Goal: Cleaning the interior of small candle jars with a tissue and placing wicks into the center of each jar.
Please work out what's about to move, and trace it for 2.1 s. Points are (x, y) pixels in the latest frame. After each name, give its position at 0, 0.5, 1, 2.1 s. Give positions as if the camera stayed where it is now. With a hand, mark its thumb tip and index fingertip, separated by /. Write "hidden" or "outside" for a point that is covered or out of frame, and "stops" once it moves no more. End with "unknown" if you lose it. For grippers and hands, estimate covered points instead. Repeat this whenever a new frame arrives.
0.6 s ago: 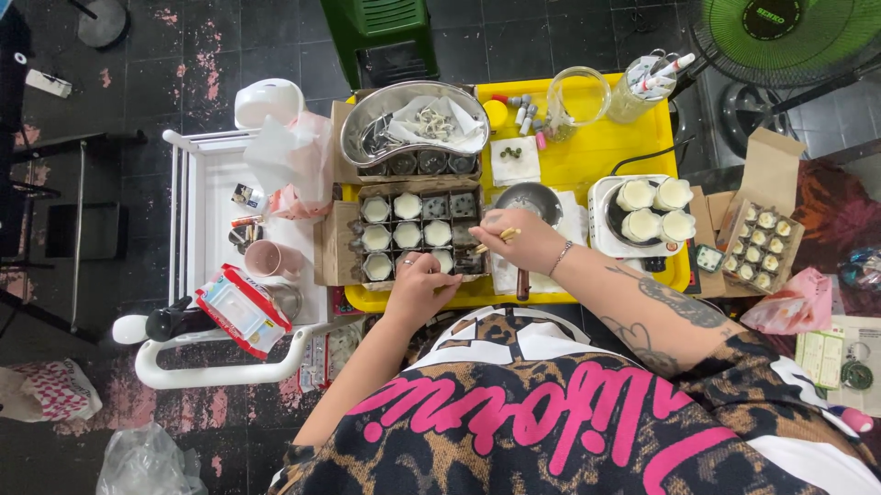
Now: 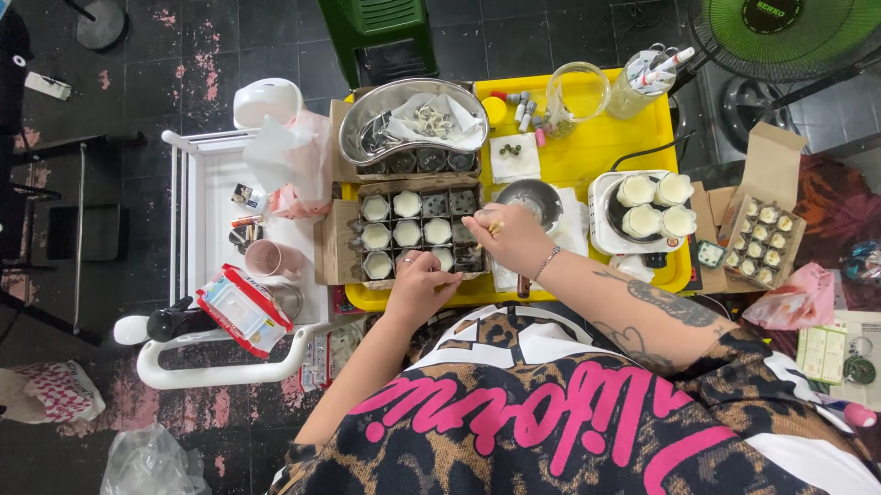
thin wooden stick: (491, 230) (486, 220) (482, 229) (476, 243)
right hand: (465, 224)/(483, 236) (471, 195)/(481, 217) (467, 204)/(481, 229) (450, 237)/(464, 247)

